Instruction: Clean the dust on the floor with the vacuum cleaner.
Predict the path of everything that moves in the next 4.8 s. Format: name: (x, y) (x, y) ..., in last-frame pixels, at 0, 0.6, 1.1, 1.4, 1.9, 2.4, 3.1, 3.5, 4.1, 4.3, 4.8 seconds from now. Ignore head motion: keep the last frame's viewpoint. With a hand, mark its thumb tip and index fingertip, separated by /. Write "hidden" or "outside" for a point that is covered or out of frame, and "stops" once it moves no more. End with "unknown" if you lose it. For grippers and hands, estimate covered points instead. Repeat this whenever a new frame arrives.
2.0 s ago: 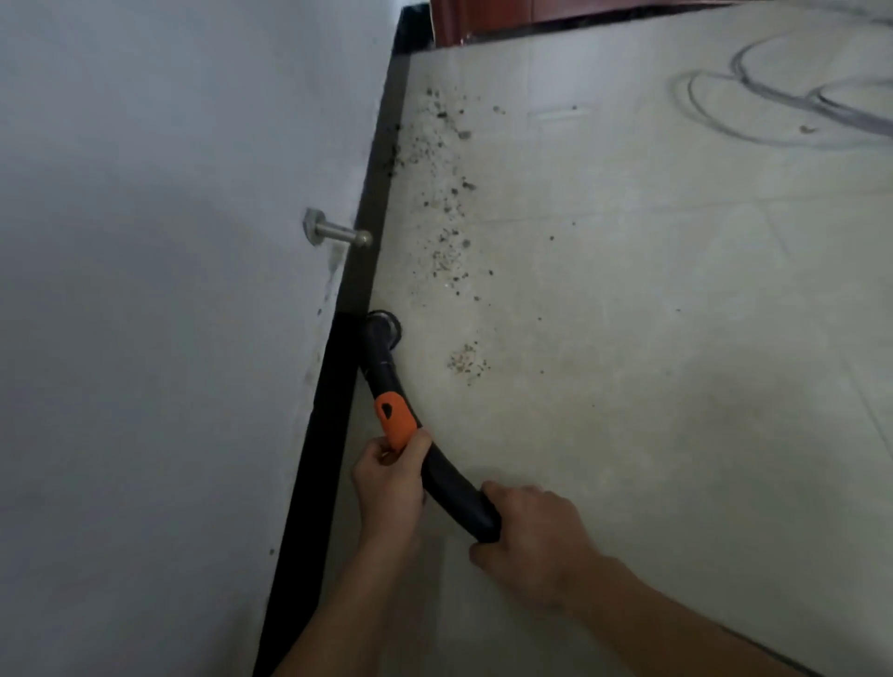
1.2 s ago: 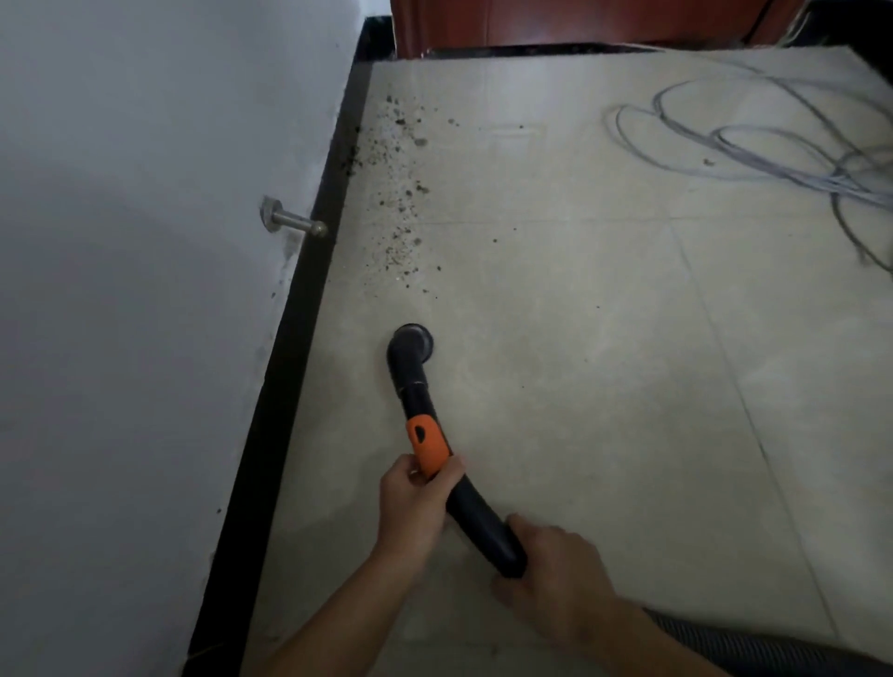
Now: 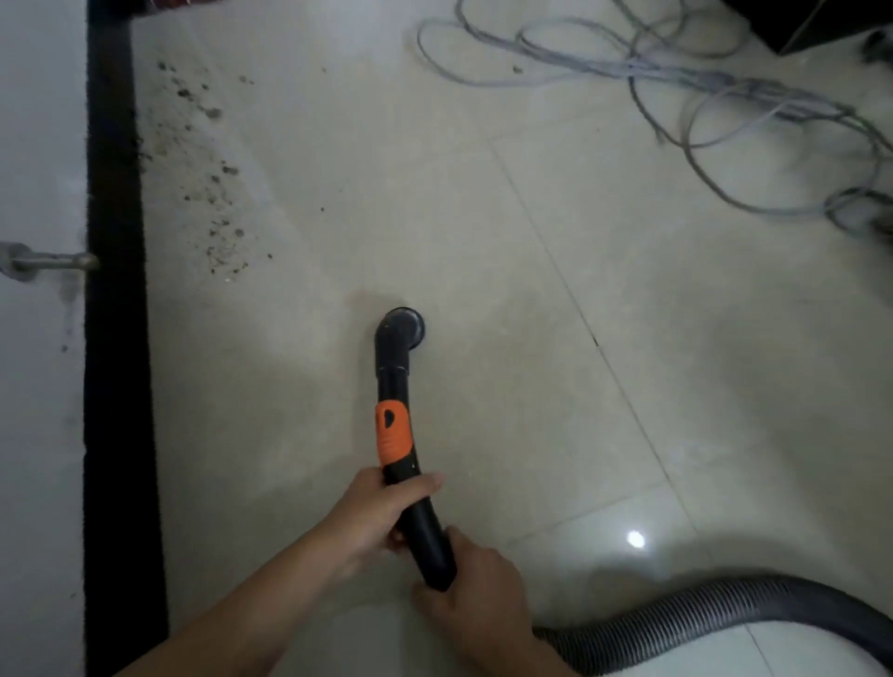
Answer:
grey vacuum cleaner canister with orange knobs: hidden hidden hidden hidden outside outside outside outside (649, 275) stops

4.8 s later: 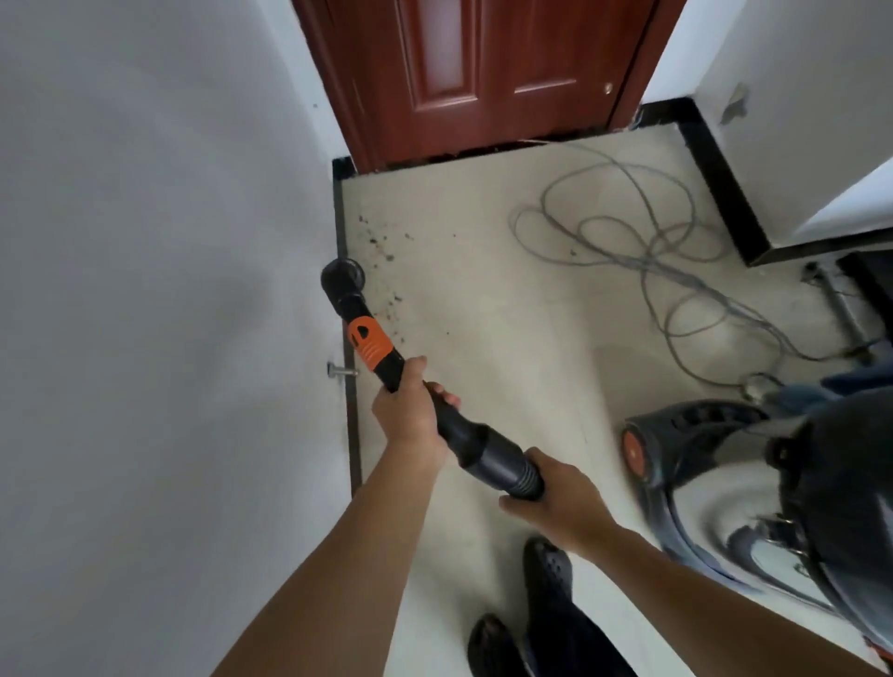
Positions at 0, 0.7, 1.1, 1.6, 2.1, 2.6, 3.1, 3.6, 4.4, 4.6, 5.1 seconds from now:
black vacuum hose with orange-collared nozzle: (392, 371) (415, 404) (423, 402) (449, 378) (421, 401) (422, 386) (408, 368) (390, 336) (433, 316) (426, 318) (389, 318)
left hand: (434, 365)/(427, 372) (436, 399)/(435, 410) (440, 400)/(438, 411) (465, 382)/(461, 391) (439, 401)/(437, 412) (437, 385)/(433, 395) (421, 366)/(418, 376) (403, 331)/(404, 341) (444, 309)/(445, 324) (438, 314)/(438, 326) (402, 316)/(401, 328)
right hand: (506, 504)/(520, 482) (486, 435)/(478, 401) (475, 437)/(476, 418) (477, 429)/(481, 408) (458, 434)/(456, 411) (458, 422)/(455, 398) (449, 396)/(441, 375) (437, 350)/(426, 333) (476, 333)/(467, 318) (469, 337)/(460, 321) (436, 328)/(425, 315)

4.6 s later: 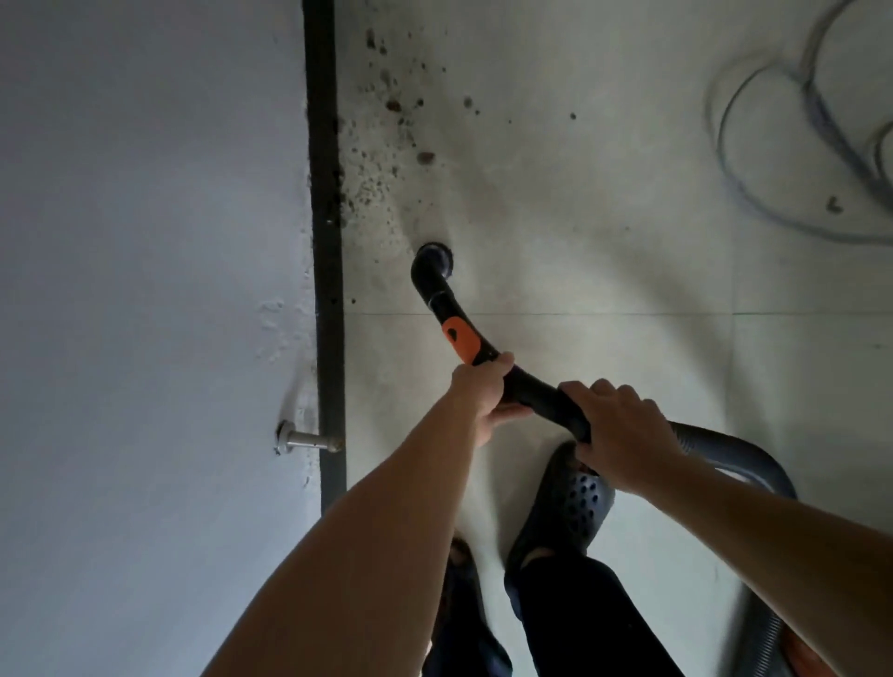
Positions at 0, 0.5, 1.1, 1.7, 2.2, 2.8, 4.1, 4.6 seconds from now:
black vacuum hose with orange-collared nozzle: (486, 356) (409, 337) (394, 238) (394, 244) (425, 394) (426, 372) (658, 350) (679, 354)
left hand: (515, 359)/(509, 375) (436, 340)/(431, 354) (417, 241)/(412, 255) (416, 247)/(414, 263) (447, 397)/(451, 405) (451, 376)/(446, 389) (682, 363)/(653, 357) (709, 367)/(683, 349)
right hand: (573, 433)/(560, 381) (505, 387)/(484, 347) (483, 298)/(469, 256) (481, 302)/(466, 255) (558, 470)/(517, 410) (520, 418)/(496, 372) (662, 459)/(683, 422) (643, 460)/(669, 445)

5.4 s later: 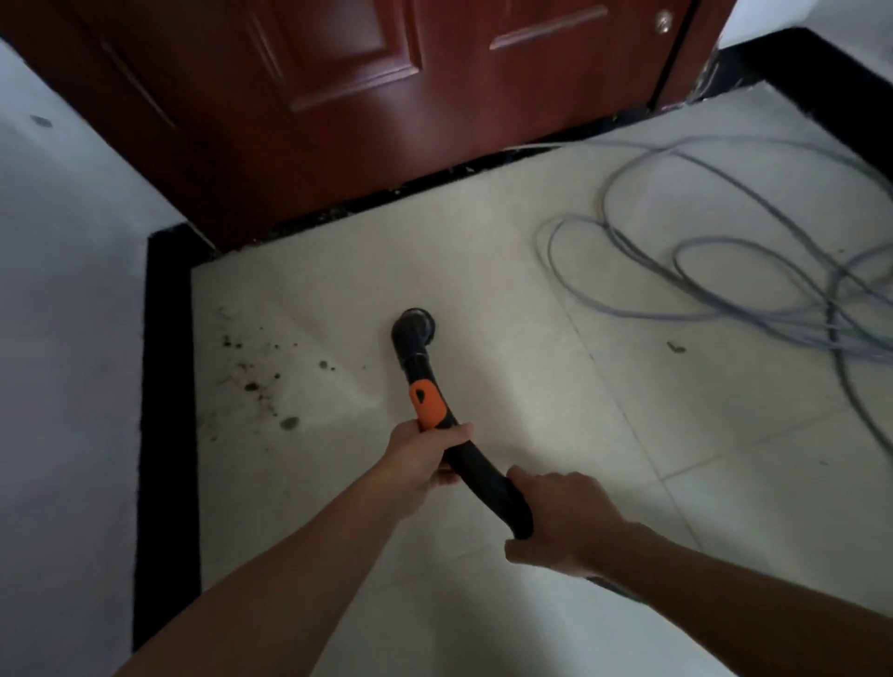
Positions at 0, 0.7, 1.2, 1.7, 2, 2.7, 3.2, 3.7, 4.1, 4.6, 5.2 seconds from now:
black vacuum hose with orange-collared nozzle: (445, 424) (440, 479) (385, 433) (483, 469) (507, 523) (391, 522) (354, 487) (332, 507) (316, 519) (317, 509) (354, 429)
left hand: (473, 430)/(463, 435) (451, 471)/(456, 481) (393, 422)/(397, 433) (496, 472)/(485, 471) (481, 503)/(497, 526) (364, 502)/(377, 511) (327, 463)/(342, 477) (302, 491)/(316, 502) (285, 504)/(296, 513) (286, 491)/(295, 503) (338, 402)/(344, 418)
right hand: (504, 540)/(507, 491) (519, 514)/(512, 484) (439, 484)/(436, 451) (552, 518)/(545, 480) (576, 550)/(571, 512) (448, 542)/(442, 505) (406, 511)/(403, 480) (389, 521)/(385, 492) (371, 531)/(366, 502) (368, 521)/(367, 490) (398, 470)/(401, 447)

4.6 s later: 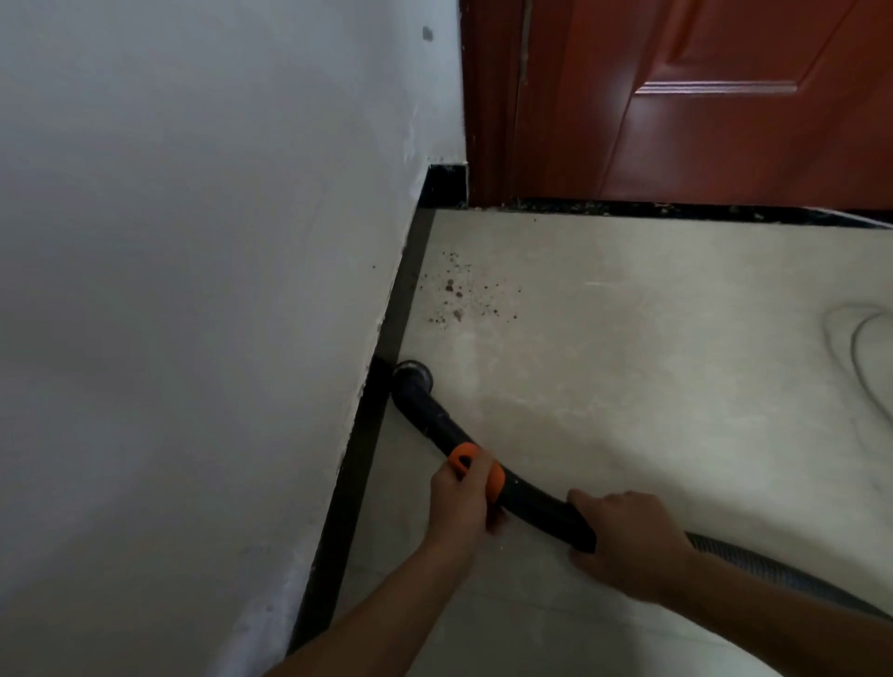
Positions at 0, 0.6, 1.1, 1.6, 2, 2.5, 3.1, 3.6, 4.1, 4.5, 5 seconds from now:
black vacuum hose with orange-collared nozzle: (508, 489) (569, 427) (536, 387) (575, 398) (553, 341) (541, 298) (547, 270) (576, 268) (531, 310) (540, 409) (540, 459)
left hand: (488, 456)/(492, 472) (568, 392)/(556, 410) (538, 356)/(535, 370) (575, 363)/(556, 391) (554, 302)/(535, 331) (544, 266)/(525, 295) (546, 242)/(531, 264) (574, 236)/(563, 252) (523, 278)/(507, 302) (528, 380)/(514, 400) (527, 429)/(515, 454)
right hand: (559, 529)/(559, 496) (606, 494)/(611, 470) (570, 451)/(581, 432) (637, 447)/(625, 422) (597, 384)/(598, 365) (582, 346)/(584, 330) (586, 311)/(587, 299) (603, 314)/(609, 299) (577, 358)/(582, 353) (599, 438)/(585, 417) (602, 486)/(590, 464)

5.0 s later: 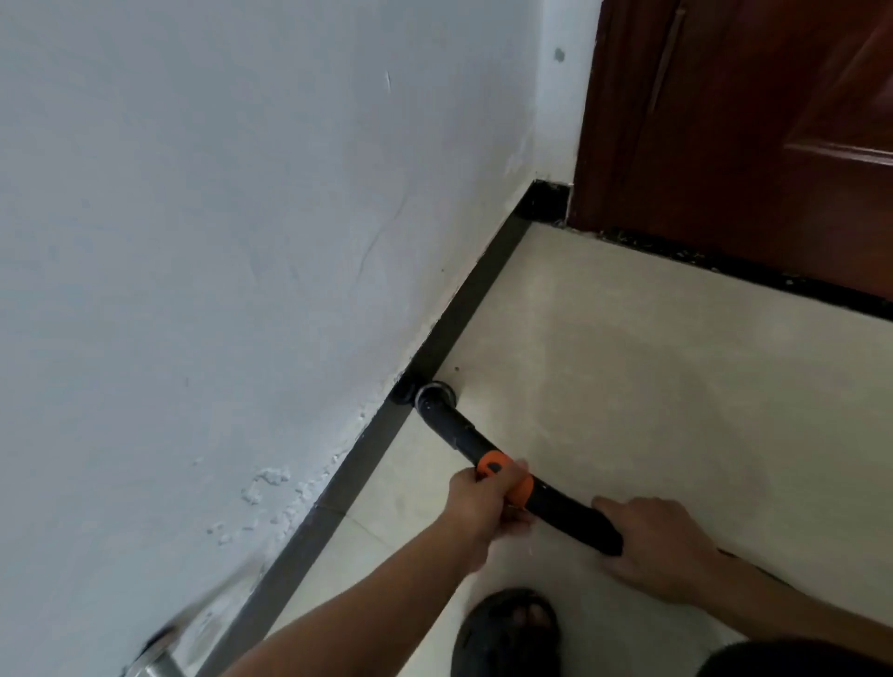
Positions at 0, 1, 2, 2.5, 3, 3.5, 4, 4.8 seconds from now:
black vacuum hose with orange-collared nozzle: (536, 496) (552, 445) (568, 318) (621, 300) (576, 336) (481, 563) outside outside
left hand: (529, 464)/(516, 482) (547, 408)/(530, 415) (583, 303)/(569, 315) (632, 277)/(611, 295) (593, 320)/(575, 325) (496, 549)/(476, 555) outside outside
right hand: (585, 545)/(584, 521) (599, 514)/(611, 502) (579, 379)/(590, 371) (625, 352)/(636, 347) (589, 399)/(597, 390) (517, 666)/(514, 619) outside outside

